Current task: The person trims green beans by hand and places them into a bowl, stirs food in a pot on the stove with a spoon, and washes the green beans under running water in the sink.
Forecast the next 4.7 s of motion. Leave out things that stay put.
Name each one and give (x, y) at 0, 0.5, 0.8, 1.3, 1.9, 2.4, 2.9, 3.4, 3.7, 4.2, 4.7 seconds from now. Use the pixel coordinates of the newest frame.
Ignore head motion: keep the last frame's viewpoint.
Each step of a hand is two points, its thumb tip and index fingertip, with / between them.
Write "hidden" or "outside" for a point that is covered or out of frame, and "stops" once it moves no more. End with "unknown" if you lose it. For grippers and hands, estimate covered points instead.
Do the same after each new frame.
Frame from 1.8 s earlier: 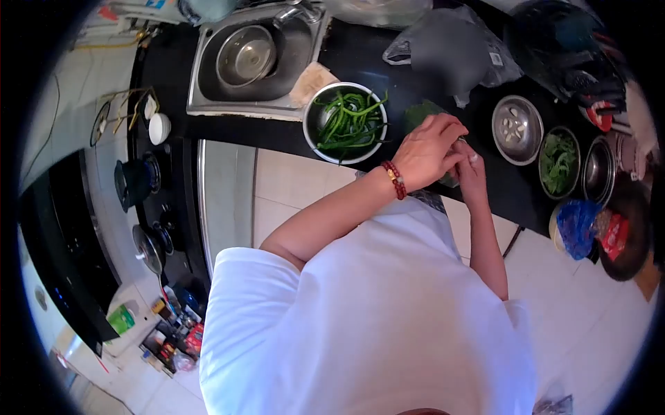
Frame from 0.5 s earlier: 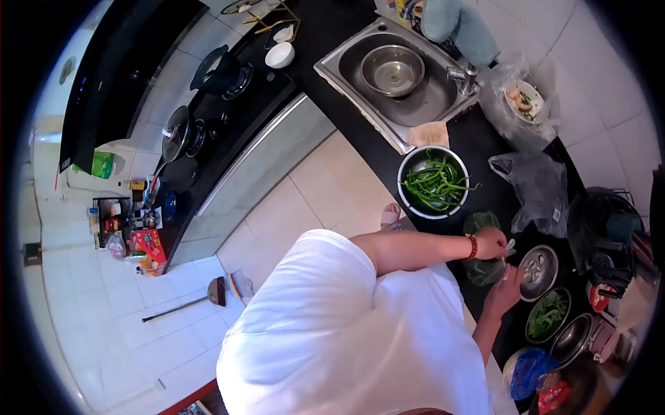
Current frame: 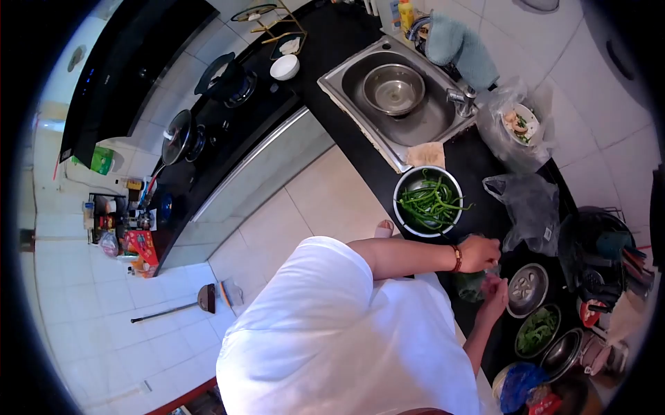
clear plastic bag of green vegetables: (474, 280) (469, 264) (472, 266) (468, 270) (471, 271) (506, 224) stops
small steel bowl: (428, 201) (428, 201) (428, 201) (428, 201) (428, 201) (428, 201) (429, 201) (396, 133) (392, 98) (397, 88) (415, 94)
bunch of green beans: (429, 203) (429, 203) (429, 203) (429, 203) (429, 203) (429, 203) (431, 203) (397, 133) (393, 99) (398, 89) (416, 97)
left hand: (493, 265)/(492, 261) (491, 281)/(493, 274) (480, 272)/(486, 266) (486, 270)/(490, 271) (482, 256)/(490, 259) (509, 250)/(518, 246) (408, 198)/(399, 204) (369, 135)/(369, 140) (369, 107)/(370, 112) (376, 96)/(379, 102) (363, 83)/(358, 83)
right hand: (500, 280)/(494, 278) (488, 280)/(485, 279) (479, 280)/(482, 279) (492, 279)/(496, 279) (484, 285)/(488, 287) (510, 249)/(534, 244) (451, 230)/(457, 225) (431, 142)/(440, 138) (440, 99)/(455, 92) (414, 115)/(420, 115) (415, 111)/(418, 111)

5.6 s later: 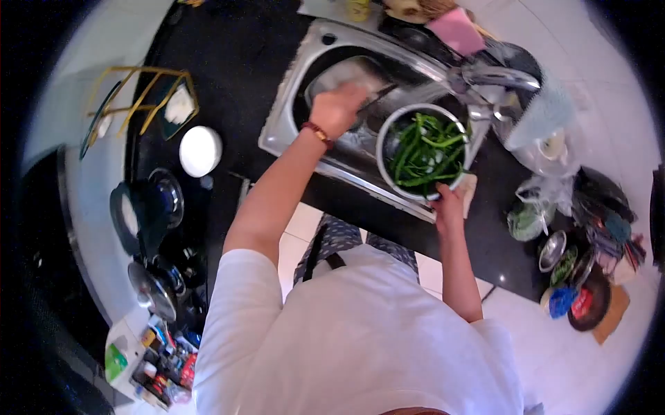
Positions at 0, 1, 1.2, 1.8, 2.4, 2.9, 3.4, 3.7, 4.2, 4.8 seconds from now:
small steel bowl: (423, 153) (431, 168) (426, 166) (425, 168) (439, 177) (434, 175) (435, 182) (449, 186) (426, 155) (427, 126)
bunch of green beans: (426, 154) (436, 169) (428, 167) (425, 170) (437, 183) (432, 179) (432, 182) (445, 185) (424, 155) (382, 129)
large steel basin: (348, 88) (392, 113) (356, 100) (368, 111) (396, 135) (392, 101) (347, 68) (384, 115) (387, 125) (391, 122)
left hand: (356, 103)/(367, 91) (348, 113)/(347, 106) (317, 109)/(318, 97) (340, 127)/(337, 122) (366, 138)/(362, 139) (359, 121)/(352, 114) (310, 106)/(293, 66) (349, 132)/(343, 123) (371, 143)/(360, 136) (358, 140)/(349, 127)
right hand: (440, 185)/(439, 179) (447, 200)/(448, 193) (440, 198)/(441, 192) (442, 198)/(440, 192) (449, 210)/(449, 205) (447, 208)/(445, 202) (447, 213)/(449, 204) (454, 221)/(461, 209) (434, 191)/(462, 169) (437, 159)/(463, 137)

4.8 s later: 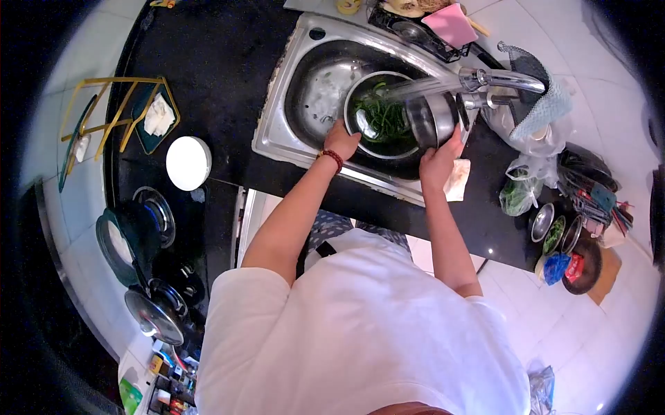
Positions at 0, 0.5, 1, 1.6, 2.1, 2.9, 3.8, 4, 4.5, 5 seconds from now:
small steel bowl: (431, 119) (397, 120) (409, 111) (424, 124) (440, 157) (482, 206) hidden hidden hidden hidden
metal spoon with black handle: hidden hidden hidden hidden hidden hidden (126, 283) (124, 291) (126, 305) (125, 281)
left hand: (355, 135)/(343, 122) (316, 147)/(324, 150) (298, 207)/(308, 208) (306, 237)/(309, 234) (317, 242)/(316, 236) (258, 288)/(257, 283) (246, 318)/(246, 315) (239, 313)/(239, 310) (245, 314)/(244, 310) (244, 318)/(243, 315)
right hand: (438, 149)/(463, 128) (416, 143)/(414, 141) (417, 130)/(415, 130) (435, 138)/(451, 117) (455, 170)/(472, 153) (416, 196)/(413, 195) (136, 285)/(131, 286) (130, 291)/(126, 290) (126, 303)/(123, 303) (138, 277)/(132, 283)

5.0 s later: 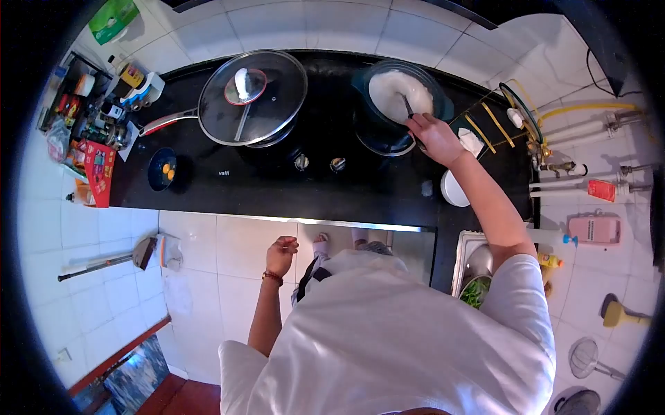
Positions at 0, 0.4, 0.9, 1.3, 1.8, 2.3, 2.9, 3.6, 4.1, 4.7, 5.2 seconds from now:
metal spoon with black handle: (410, 114) (427, 123) (418, 117) (408, 113) (421, 129) (400, 117) (421, 117) (416, 111) (415, 113) (408, 106) (405, 109)
left hand: (293, 245)/(294, 241) (298, 242)/(298, 239) (296, 241)/(297, 238) (301, 240)/(302, 235) (297, 239)/(299, 234) (298, 236)/(298, 233) (297, 237)/(299, 231) (297, 232)/(297, 229) (297, 231)/(297, 228) (293, 232)/(294, 230) (288, 232)/(289, 228)
right hand: (415, 137)/(408, 124) (431, 136)/(433, 127) (421, 137)/(420, 126) (410, 134)/(410, 122) (426, 139)/(422, 126) (407, 133)/(402, 121) (424, 139)/(421, 125) (423, 133)/(419, 121) (417, 133)/(418, 123) (406, 104)/(410, 105) (403, 129)/(405, 120)

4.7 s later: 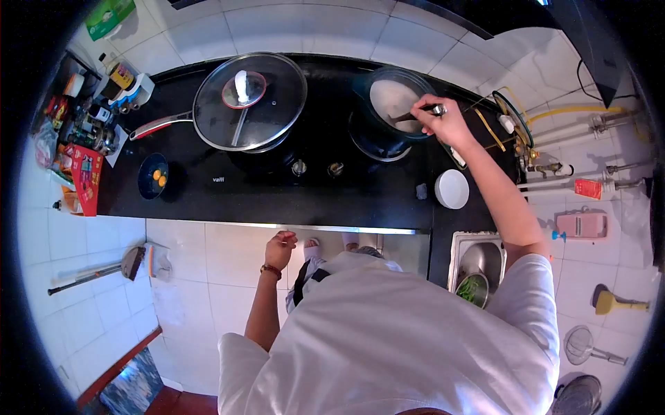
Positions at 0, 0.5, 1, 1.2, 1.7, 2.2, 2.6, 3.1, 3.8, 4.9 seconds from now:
metal spoon with black handle: (415, 114) (409, 117) (417, 132) (410, 124) (403, 122) (426, 130) (403, 128) (415, 120) (419, 116) (458, 119)
right hand: (414, 112)/(416, 114) (407, 136)/(409, 128) (422, 153)/(422, 140) (414, 146)/(414, 136) (406, 145)/(406, 134) (431, 141)/(428, 132) (405, 142)/(401, 130) (416, 145)/(413, 132) (425, 104)/(425, 112) (491, 127)/(484, 125)

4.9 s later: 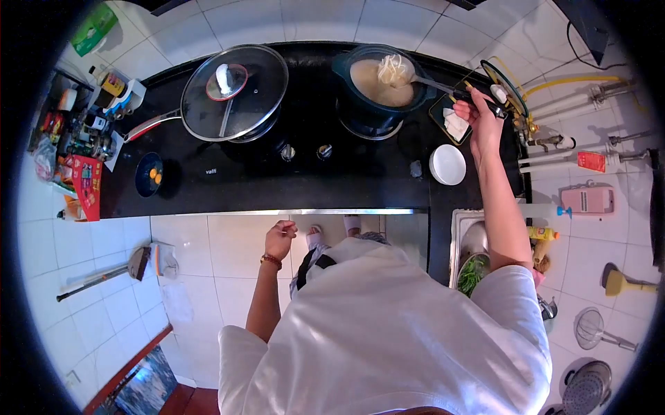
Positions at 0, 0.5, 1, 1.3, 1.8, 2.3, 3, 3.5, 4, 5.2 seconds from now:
metal spoon with black handle: (439, 86) (404, 91) (406, 98) (408, 111) (400, 91) (383, 104) (380, 98) (394, 90) (401, 98) (406, 109)
right hand: (475, 91)/(469, 91) (407, 108)/(407, 91) (404, 115)/(408, 103) (415, 122)/(417, 109) (401, 106)/(402, 96) (389, 122)/(387, 107) (385, 114)/(381, 101) (397, 113)/(395, 101) (404, 104)/(406, 99) (408, 118)/(409, 107)

